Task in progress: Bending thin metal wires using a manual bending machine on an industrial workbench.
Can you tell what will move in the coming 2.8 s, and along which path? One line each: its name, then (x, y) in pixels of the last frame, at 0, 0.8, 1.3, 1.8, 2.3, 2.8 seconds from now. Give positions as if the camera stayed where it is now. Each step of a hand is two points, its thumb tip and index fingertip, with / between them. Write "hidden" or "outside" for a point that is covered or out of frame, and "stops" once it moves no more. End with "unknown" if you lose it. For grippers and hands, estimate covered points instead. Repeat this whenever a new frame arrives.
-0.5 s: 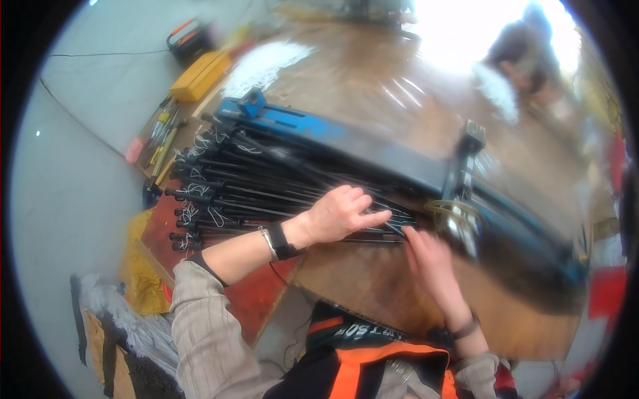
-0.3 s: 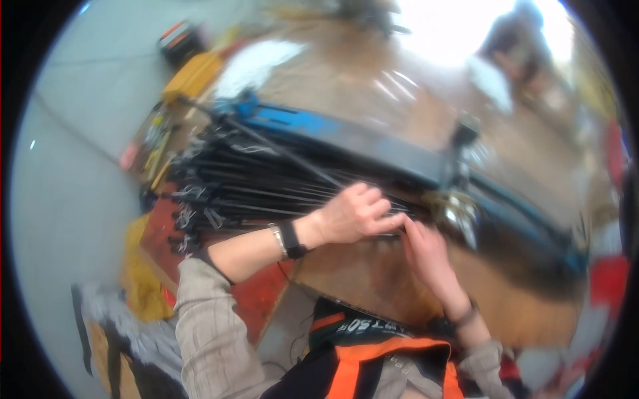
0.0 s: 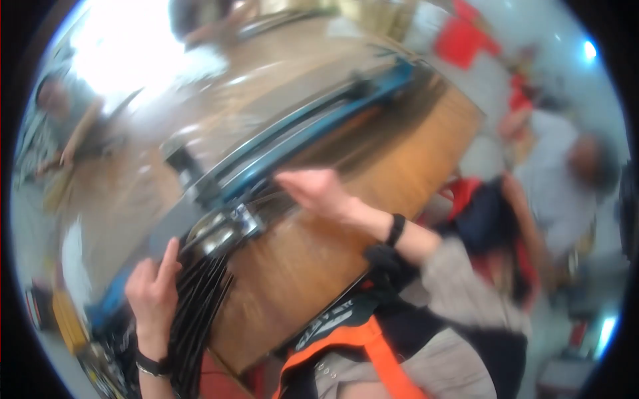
black metal rod with thin wire at its tip: (163, 267) (184, 202) (167, 247) (103, 291) (113, 285) (139, 249)
left hand: (172, 263)/(179, 238) (189, 210)/(198, 184) (164, 245)/(166, 223) (105, 294)/(97, 280) (117, 285)/(110, 272) (180, 204)/(176, 206)
right hand: (285, 190)/(277, 173) (277, 175)/(276, 146) (273, 169)/(269, 147) (183, 179)/(182, 178) (194, 178)/(195, 177) (341, 100)/(340, 99)

